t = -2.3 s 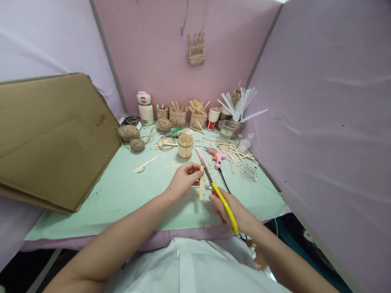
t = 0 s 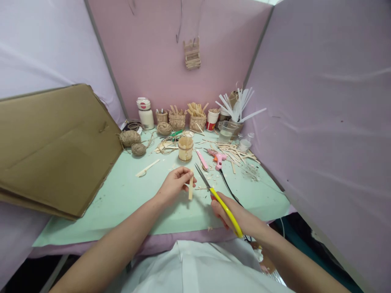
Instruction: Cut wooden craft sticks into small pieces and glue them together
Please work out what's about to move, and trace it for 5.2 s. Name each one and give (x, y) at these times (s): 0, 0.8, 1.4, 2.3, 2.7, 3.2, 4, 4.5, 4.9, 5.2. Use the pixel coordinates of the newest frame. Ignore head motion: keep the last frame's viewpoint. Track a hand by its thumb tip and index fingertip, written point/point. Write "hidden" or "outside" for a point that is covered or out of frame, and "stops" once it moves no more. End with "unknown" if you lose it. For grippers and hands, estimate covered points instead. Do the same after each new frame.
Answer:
yellow and red handled scissors: (216, 196) (201, 190) (198, 189) (198, 188) (198, 188) (197, 187) (216, 159) (215, 161) stops
flat wooden craft stick: (191, 186) (183, 184) (183, 185) (182, 185) (181, 185) (181, 185) hidden hidden hidden hidden
left hand: (195, 172)/(193, 176) (185, 174)/(184, 176) (185, 174)/(183, 176) (185, 175)/(183, 178) (185, 175)/(183, 177) (184, 175)/(183, 177) (183, 175)/(187, 175) (184, 179)/(191, 177) (167, 166)/(174, 165) (178, 170)/(183, 171)
right hand: (210, 202)/(219, 210) (193, 194)/(203, 204) (190, 195)/(202, 203) (191, 191)/(205, 204) (191, 190)/(204, 204) (190, 191)/(205, 204) (218, 152)/(208, 165) (216, 154)/(207, 167) (212, 156)/(205, 169) (201, 162)/(204, 172)

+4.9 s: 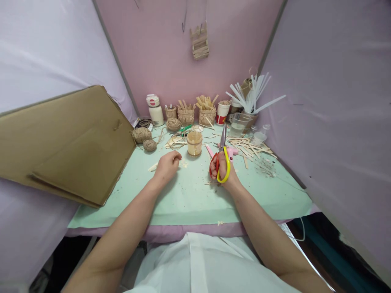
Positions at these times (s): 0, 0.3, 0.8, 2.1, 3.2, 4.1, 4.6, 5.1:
yellow and red handled scissors: (222, 155) (222, 157) (214, 162) (215, 187) (216, 188) (223, 195) (224, 196) (228, 191)
flat wooden craft stick: hidden hidden (192, 188) (194, 179) (194, 181) (192, 182) (196, 180) (192, 184)
left hand: (177, 161)/(183, 160) (187, 165)/(191, 166) (206, 179)/(209, 190) (199, 172)/(200, 170) (201, 174)/(201, 172) (202, 179)/(202, 180) stops
right hand: (221, 150)/(215, 163) (210, 156)/(213, 166) (200, 173)/(205, 171) (208, 194)/(212, 200) (209, 196)/(215, 203) (220, 201)/(229, 214) (223, 210)/(231, 216) (224, 199)/(232, 207)

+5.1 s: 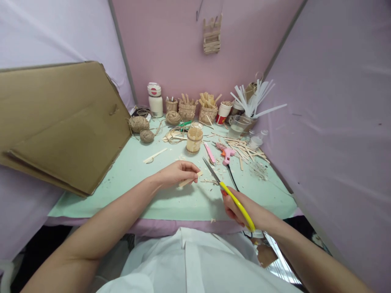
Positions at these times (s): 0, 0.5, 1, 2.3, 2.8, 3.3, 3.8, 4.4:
yellow and red handled scissors: (225, 190) (220, 192) (219, 192) (227, 170) (228, 173) (223, 197) stops
flat wooden craft stick: (190, 180) (192, 180) (192, 181) (197, 189) (199, 192) (205, 187) stops
left hand: (200, 177)/(201, 176) (202, 176)/(202, 174) (202, 176)/(202, 176) (208, 186)/(206, 185) (208, 183)/(206, 186) (211, 178)/(208, 178) stops
right hand: (221, 197)/(228, 206) (216, 197)/(222, 206) (215, 199)/(224, 207) (209, 178)/(218, 176) (214, 179)/(218, 180) (216, 203)/(225, 212) (211, 204)/(222, 211) (213, 204)/(221, 213)

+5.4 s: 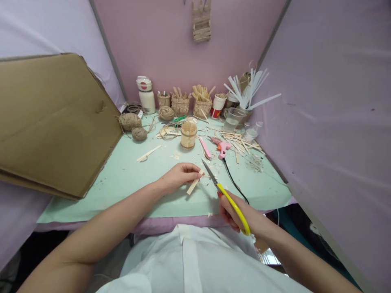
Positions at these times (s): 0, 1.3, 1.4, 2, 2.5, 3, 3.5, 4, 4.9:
yellow and red handled scissors: (223, 191) (221, 194) (220, 194) (220, 194) (221, 196) (222, 197) (222, 197) (222, 198) (226, 171)
left hand: (204, 175)/(203, 176) (202, 176)/(204, 176) (203, 177)/(204, 176) (204, 177)/(204, 177) (204, 178)/(204, 180) (203, 177)/(201, 182) (204, 178)/(201, 183) stops
right hand: (217, 195)/(223, 210) (215, 202)/(226, 211) (214, 202)/(226, 209) (215, 202)/(229, 213) (219, 207)/(229, 218) (220, 203)/(228, 218) (220, 203)/(231, 219) (219, 206)/(231, 220) (211, 187)/(219, 182)

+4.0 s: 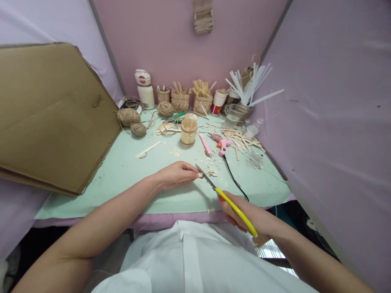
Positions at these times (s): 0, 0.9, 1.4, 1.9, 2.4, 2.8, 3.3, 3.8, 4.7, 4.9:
yellow and red handled scissors: (222, 195) (227, 167) (223, 156) (222, 168) (213, 183) stops
left hand: (204, 176)/(202, 180) (203, 178)/(203, 182) (203, 173)/(206, 176) (200, 167)/(200, 167) (200, 165)/(198, 165) stops
right hand: (219, 203)/(231, 216) (211, 183)/(220, 179) (201, 168)/(213, 163) (213, 175)/(218, 182) (203, 189)/(211, 194) (200, 190)/(209, 195) stops

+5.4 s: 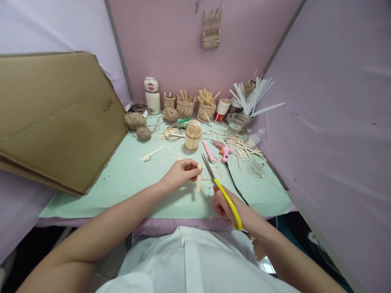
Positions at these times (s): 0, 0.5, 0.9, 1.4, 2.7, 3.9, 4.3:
right hand: (214, 189)/(216, 204) (208, 195)/(218, 203) (209, 195)/(217, 202) (209, 194)/(217, 203) (208, 199)/(215, 205) (210, 199)/(215, 206) (210, 202)/(217, 208)

